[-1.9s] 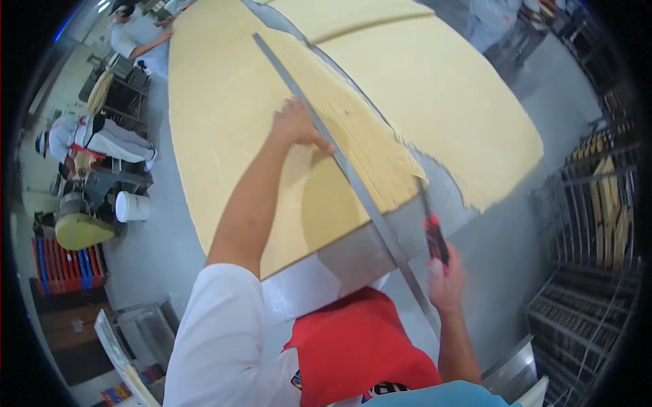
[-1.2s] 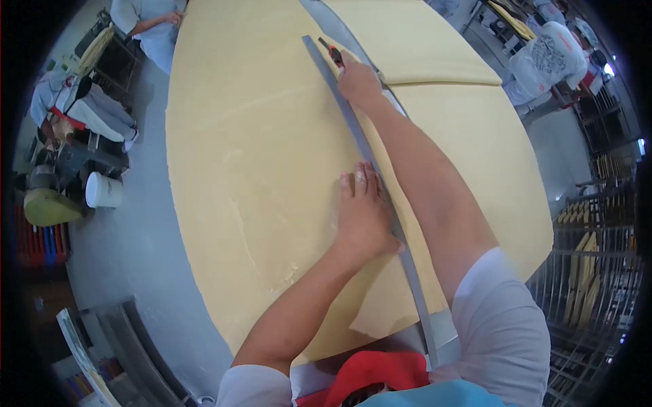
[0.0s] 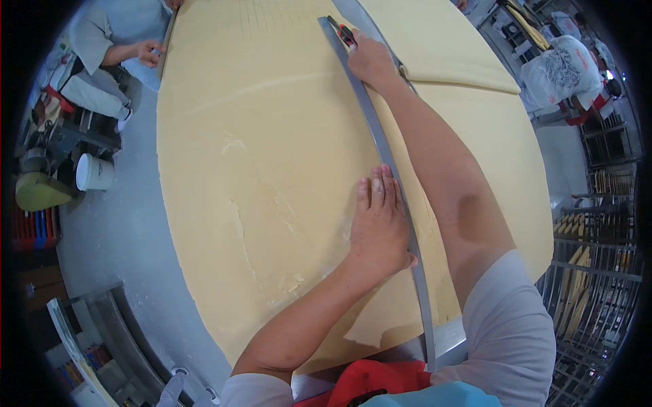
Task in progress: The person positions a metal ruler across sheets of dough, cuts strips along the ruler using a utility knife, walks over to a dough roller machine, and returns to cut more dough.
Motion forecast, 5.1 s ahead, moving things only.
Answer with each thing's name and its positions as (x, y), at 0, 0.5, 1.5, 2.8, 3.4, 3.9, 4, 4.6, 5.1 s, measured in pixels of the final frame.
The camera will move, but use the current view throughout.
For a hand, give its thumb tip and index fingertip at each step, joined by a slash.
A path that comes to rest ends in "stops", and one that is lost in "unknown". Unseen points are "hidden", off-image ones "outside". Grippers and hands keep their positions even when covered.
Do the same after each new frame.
long metal ruler: (393, 175) (391, 170) (408, 262) (408, 289) (388, 265) (406, 293) (407, 293) (408, 301) (398, 291)
red and black utility knife: (344, 35) (335, 22) (435, 293) (433, 376) stops
left hand: (411, 254)/(391, 181) (409, 253)/(389, 182) (399, 249)/(386, 183) (389, 258)/(372, 175) unknown
right hand: (354, 47)/(355, 33) (343, 32)/(349, 31) (447, 318)/(445, 292) (429, 393)/(425, 387) (421, 392)/(419, 388) (423, 395)/(420, 390) stops

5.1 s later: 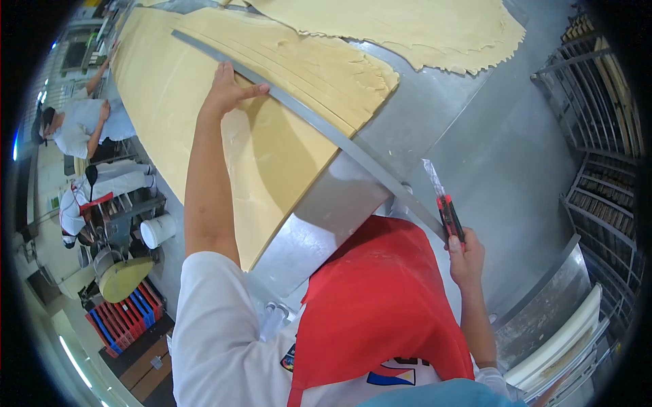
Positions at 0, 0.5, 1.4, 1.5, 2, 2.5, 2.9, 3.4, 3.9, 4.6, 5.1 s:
long metal ruler: (308, 115) (306, 114) (269, 92) (255, 86) (225, 69) (223, 66) (220, 64) (249, 79) (286, 98) (304, 107) (287, 98)
red and black utility knife: (446, 209) (446, 207) (216, 49) (197, 43) (174, 31) (171, 32) (170, 34) (213, 54) (342, 138) (449, 208) (472, 198)
right hand: (452, 236)/(452, 234) (451, 234)/(452, 232) (233, 54)/(229, 38) (210, 46)/(207, 34) (182, 31)/(179, 24) (178, 30)/(176, 27) (174, 30)/(177, 30) (225, 51)/(220, 47) (375, 162)/(352, 131) (462, 244)/(467, 209) (478, 237)/(480, 221)

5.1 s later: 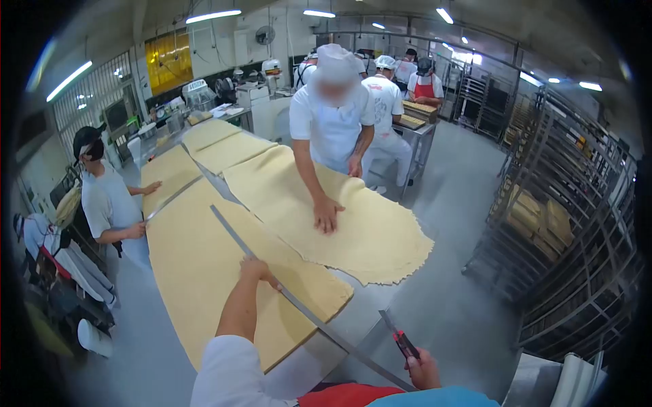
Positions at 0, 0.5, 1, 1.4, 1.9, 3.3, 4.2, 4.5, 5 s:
long metal ruler: (289, 296) (288, 297) (286, 296) (283, 292) (292, 300) (291, 302) (290, 301) (296, 305) (273, 286)
red and black utility knife: (401, 341) (398, 336) (397, 347) (400, 350) (403, 354) (430, 346) (418, 343) (420, 345) (412, 386)
left hand: (277, 290)/(259, 262) (277, 291)/(259, 267) (274, 290)/(258, 266) (275, 291)/(261, 260) (279, 292)/(262, 256) (277, 293)/(259, 258) (276, 292)/(259, 258) (274, 290)/(261, 265) (298, 305)/(295, 265)
right hand: (410, 359)/(411, 353) (406, 353)/(407, 345) (406, 362)/(407, 352) (418, 360)/(412, 356) (417, 364)/(409, 360) (434, 357)/(429, 353) (426, 351)/(417, 354) (424, 353)/(420, 358) (411, 400)/(409, 401)

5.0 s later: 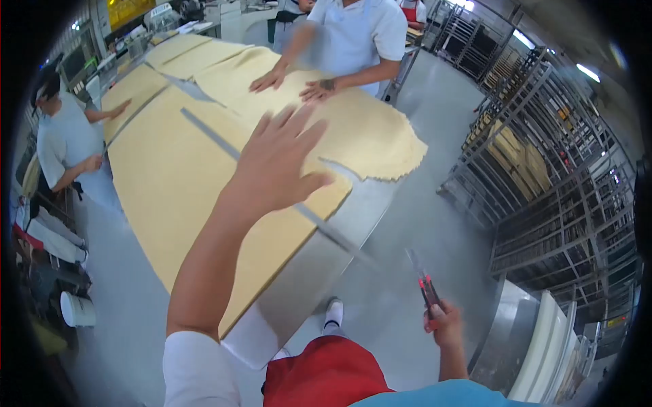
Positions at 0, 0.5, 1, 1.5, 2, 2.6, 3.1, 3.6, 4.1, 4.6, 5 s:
red and black utility knife: (428, 291) (321, 367) (350, 369) (329, 349) (335, 287) (264, 278) (140, 344) (78, 294) (53, 263) (55, 237) (57, 219)
left hand: (316, 179)/(316, 124) (145, 303)/(118, 266) (135, 344)/(119, 325) (174, 320)/(141, 285) (178, 318)/(130, 291) outside (172, 391)/(164, 386) outside (122, 383)/(129, 390) (69, 327)/(73, 333) (61, 304)/(65, 311)
right hand: (431, 306)/(425, 309) (330, 382)/(328, 381) (351, 384)/(354, 381) (339, 365)/(341, 358) (348, 297)/(349, 302) (282, 288)/(282, 290) (149, 351)/(156, 348) (194, 326)/(200, 322) (56, 264)/(58, 260) (73, 246)/(78, 244) (57, 218)/(58, 218)

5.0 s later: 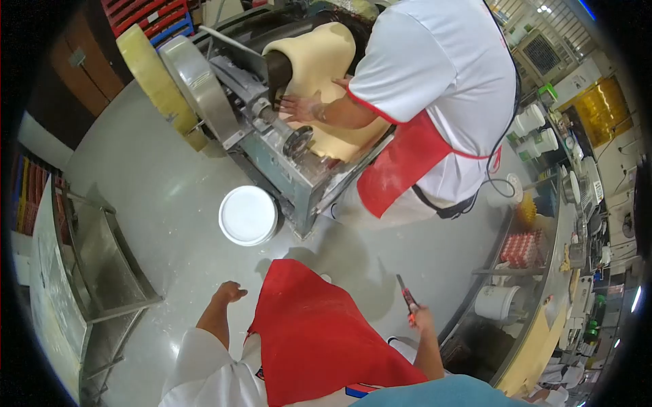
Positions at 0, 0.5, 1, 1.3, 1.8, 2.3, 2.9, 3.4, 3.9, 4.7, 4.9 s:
red and black utility knife: (409, 298) (402, 293) (396, 287) (388, 299) (395, 298) (391, 273) (400, 294) (382, 315) (333, 383) outside outside
left hand: (248, 291)/(238, 285) (261, 241)/(253, 241) (256, 233)/(248, 234) (255, 235)/(246, 235) (263, 231)/(253, 224) (254, 244)/(244, 243) (268, 209)/(260, 213) (236, 246)/(227, 248) (219, 287)/(209, 285) (243, 383)/(250, 375) (240, 404)/(244, 394)
right hand: (410, 306)/(410, 313) (389, 319)/(389, 325) (397, 292)/(394, 300) (391, 301)/(386, 308) (394, 300)/(391, 307) (394, 277)/(390, 285) (400, 298)/(395, 306) (381, 323)/(378, 329) (329, 389)/(326, 390) outside outside

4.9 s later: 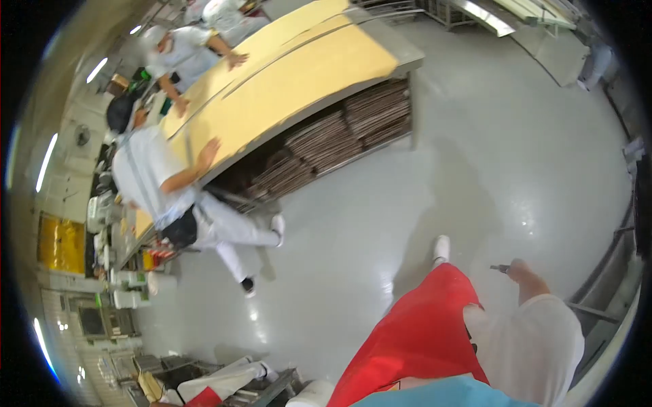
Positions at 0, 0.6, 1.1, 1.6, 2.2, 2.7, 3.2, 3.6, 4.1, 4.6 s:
long metal ruler: (306, 43) (306, 43) (306, 43) (306, 43) (306, 43) (334, 49) (336, 52) stops
red and black utility knife: (503, 269) (419, 83) (463, 20) (397, 5) (395, 4) outside (401, 4) stops
left hand: (359, 355)/(354, 354) (345, 102)/(327, 100) (353, 34)/(335, 36) (353, 33)/(337, 36) (324, 19)/(313, 23) (321, 22)/(323, 23) (315, 31)/(318, 31) (312, 34)/(315, 35) (312, 34)/(316, 35) (307, 39)/(306, 43)
right hand: (503, 268)/(511, 269) (432, 80)/(434, 80) (467, 20)/(466, 26) (401, 2)/(401, 6) (399, 0)/(404, 5) outside/(416, 1) outside/(409, 5) stops

